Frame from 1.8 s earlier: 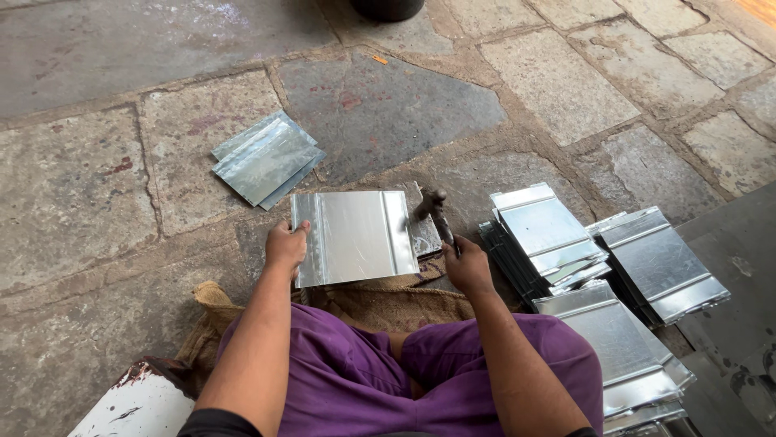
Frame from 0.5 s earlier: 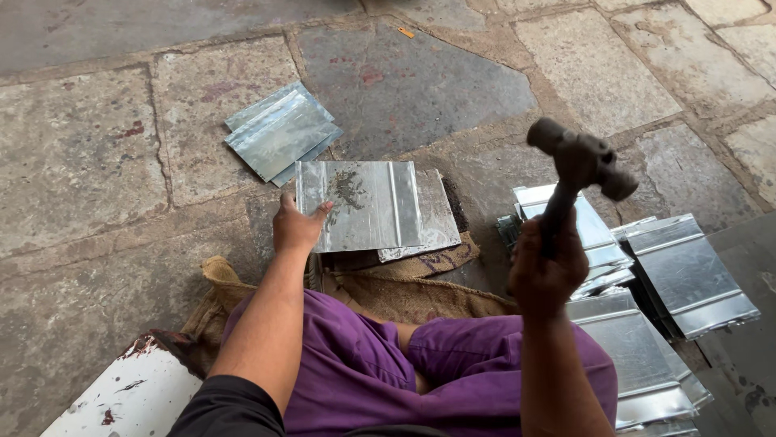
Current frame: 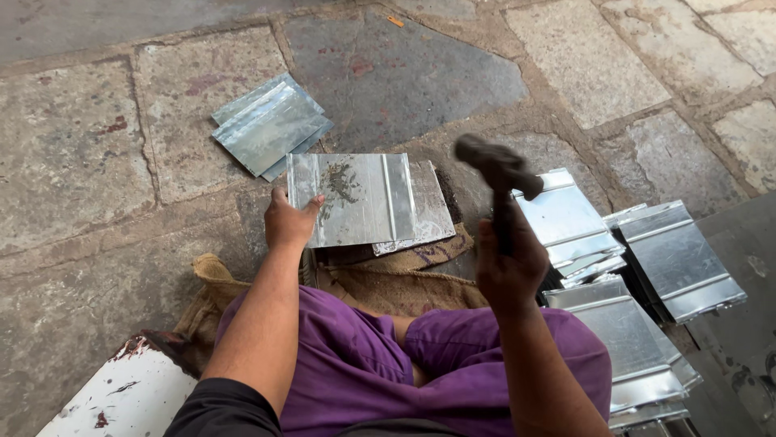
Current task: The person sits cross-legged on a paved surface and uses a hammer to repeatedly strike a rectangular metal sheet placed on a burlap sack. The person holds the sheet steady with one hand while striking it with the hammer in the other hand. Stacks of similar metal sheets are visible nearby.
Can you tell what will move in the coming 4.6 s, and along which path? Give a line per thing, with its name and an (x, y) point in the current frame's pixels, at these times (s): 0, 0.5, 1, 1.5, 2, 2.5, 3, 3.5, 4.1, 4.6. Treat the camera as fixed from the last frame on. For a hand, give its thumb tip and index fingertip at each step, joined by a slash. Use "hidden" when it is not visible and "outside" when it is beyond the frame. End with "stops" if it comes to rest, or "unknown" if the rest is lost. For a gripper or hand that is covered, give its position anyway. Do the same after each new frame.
ball-peen hammer: (501, 188) (490, 190) (493, 189) (500, 182) (513, 179) (487, 184) (512, 172) (488, 178) (562, 199) (528, 197)
right hand: (483, 228)/(495, 208) (477, 227)/(488, 206) (477, 226)/(489, 204) (478, 217)/(485, 203) (491, 221)/(502, 198) (474, 223)/(487, 199) (492, 212)/(506, 188) (476, 216)/(489, 193) (516, 225)/(535, 203) (498, 222)/(512, 203)

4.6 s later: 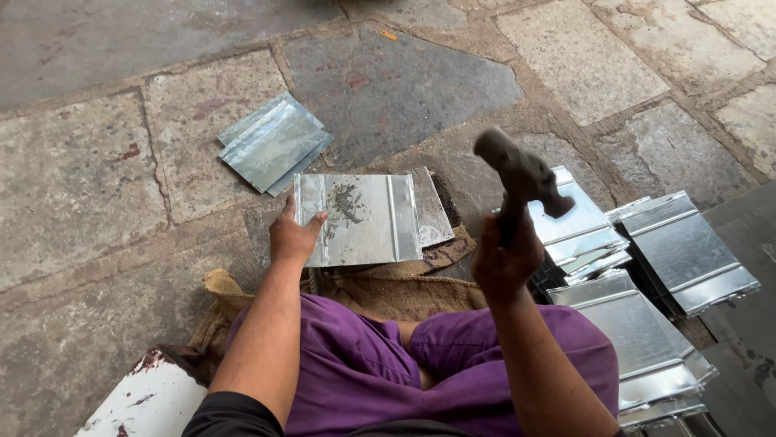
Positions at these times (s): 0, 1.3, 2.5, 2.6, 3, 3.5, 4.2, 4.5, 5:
ball-peen hammer: (517, 194) (440, 192) (476, 168) (443, 191) (435, 196) (437, 209) (438, 219) (447, 215) (702, 288)
stained ridged metal sheet: (358, 220) (351, 224) (359, 228) (358, 227) (357, 225) (355, 219) (355, 216) (358, 210) (352, 204)
left hand: (328, 212)/(286, 195) (320, 217)/(292, 196) (327, 222)/(289, 204) (327, 220)/(290, 203) (321, 217)/(288, 209) (316, 213)/(295, 215) (316, 212)/(293, 213) (317, 207)/(294, 207) (322, 203)/(291, 204)
right hand: (489, 221)/(501, 201) (445, 211)/(453, 195) (470, 205)/(467, 192) (444, 210)/(444, 200) (436, 214)/(440, 206) (447, 227)/(446, 223) (447, 240)/(451, 238) (450, 239)/(456, 237) (621, 296)/(617, 242)

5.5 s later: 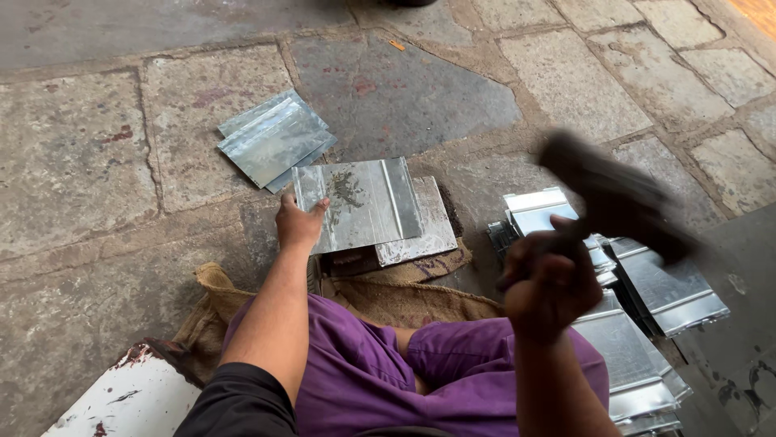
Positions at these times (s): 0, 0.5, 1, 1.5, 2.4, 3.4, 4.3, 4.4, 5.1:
ball-peen hammer: (594, 216) (483, 200) (467, 208) (433, 230) (583, 250) (536, 186) (425, 242) (439, 213) (496, 184)
left hand: (327, 200)/(292, 196) (326, 200)/(291, 193) (327, 201)/(296, 193) (327, 202)/(300, 198) (331, 201)/(307, 200) (331, 204)/(307, 204) (333, 205)/(306, 200) (332, 205)/(309, 204) (336, 206)/(304, 196)
right hand: (550, 262)/(538, 228) (483, 242)/(479, 235) (466, 244)/(459, 248) (439, 261)/(438, 263) (528, 273)/(538, 244) (513, 232)/(520, 216) (434, 260)/(437, 243) (443, 250)/(447, 233) (490, 237)/(498, 216)

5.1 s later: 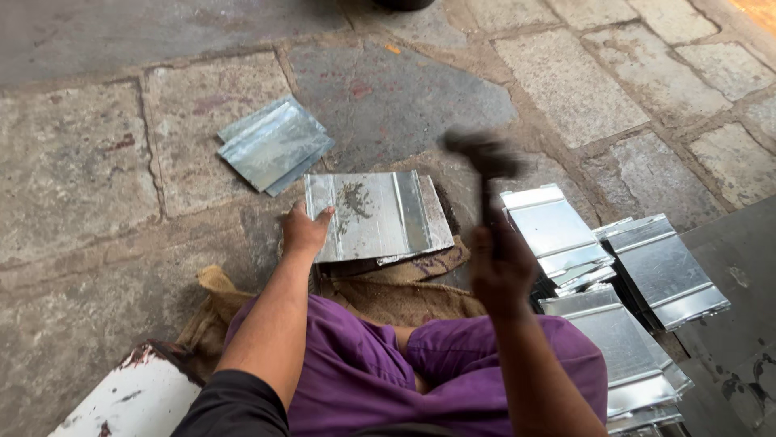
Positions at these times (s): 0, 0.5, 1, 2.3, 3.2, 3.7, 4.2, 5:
ball-peen hammer: (486, 180) (446, 198) (438, 208) (519, 165) (423, 235) (503, 236) (597, 224) (435, 213)
stained ridged metal sheet: (366, 216) (368, 217) (368, 219) (371, 224) stops
right hand: (482, 231)/(490, 211) (451, 238)/(455, 217) (443, 241)/(443, 232) (504, 222)/(513, 196) (431, 258)/(435, 238) (477, 256)/(476, 243) (529, 254)/(536, 227) (434, 250)/(440, 231)

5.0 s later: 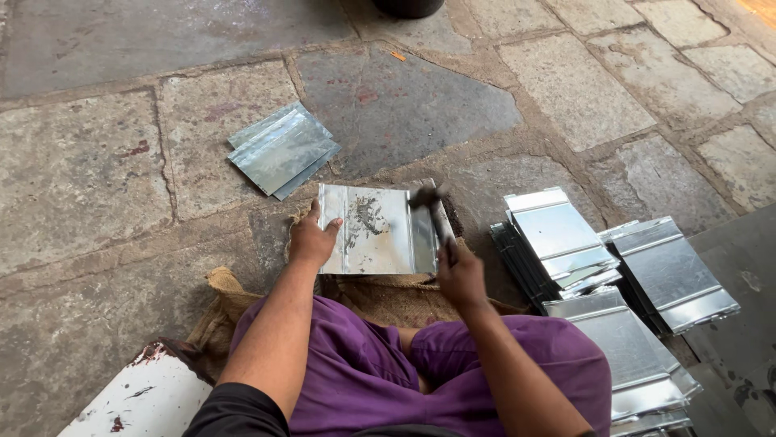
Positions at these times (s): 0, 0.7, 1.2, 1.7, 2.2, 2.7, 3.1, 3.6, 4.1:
ball-peen hammer: (438, 215) (488, 165) (448, 199) (435, 211) (451, 210) (532, 203) (494, 146) (461, 169) (462, 174)
right hand: (437, 251)/(443, 233) (485, 214)/(486, 195) (456, 231)/(460, 216) (445, 234)/(448, 222) (450, 238)/(456, 224) (490, 233)/(495, 210) (491, 208)/(497, 188) (464, 219)/(469, 201) (467, 222)/(472, 204)

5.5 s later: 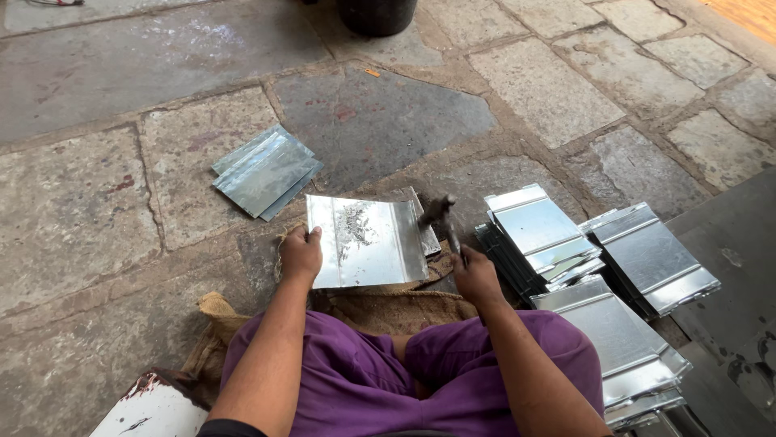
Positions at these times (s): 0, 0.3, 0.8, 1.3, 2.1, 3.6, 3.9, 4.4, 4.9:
ball-peen hammer: (446, 225) (455, 227) (459, 232) (466, 214) (421, 231) (423, 170) (482, 171) (492, 172) (556, 165)
stained ridged metal sheet: (365, 242) (368, 189) (350, 198) (373, 225) (368, 229) (363, 250) stops
left hand: (318, 229)/(316, 236) (316, 224)/(316, 222) (372, 260)/(349, 223) (382, 290)/(373, 263) (331, 256)/(314, 242) (342, 239)/(318, 223) stops
right hand: (454, 253)/(459, 244) (457, 257)/(459, 256) (461, 256)/(462, 253) (463, 248)/(465, 239) (431, 261)/(437, 250) (430, 215)/(433, 203) (453, 209)/(463, 190) (455, 213)/(460, 197) (485, 210)/(501, 190)

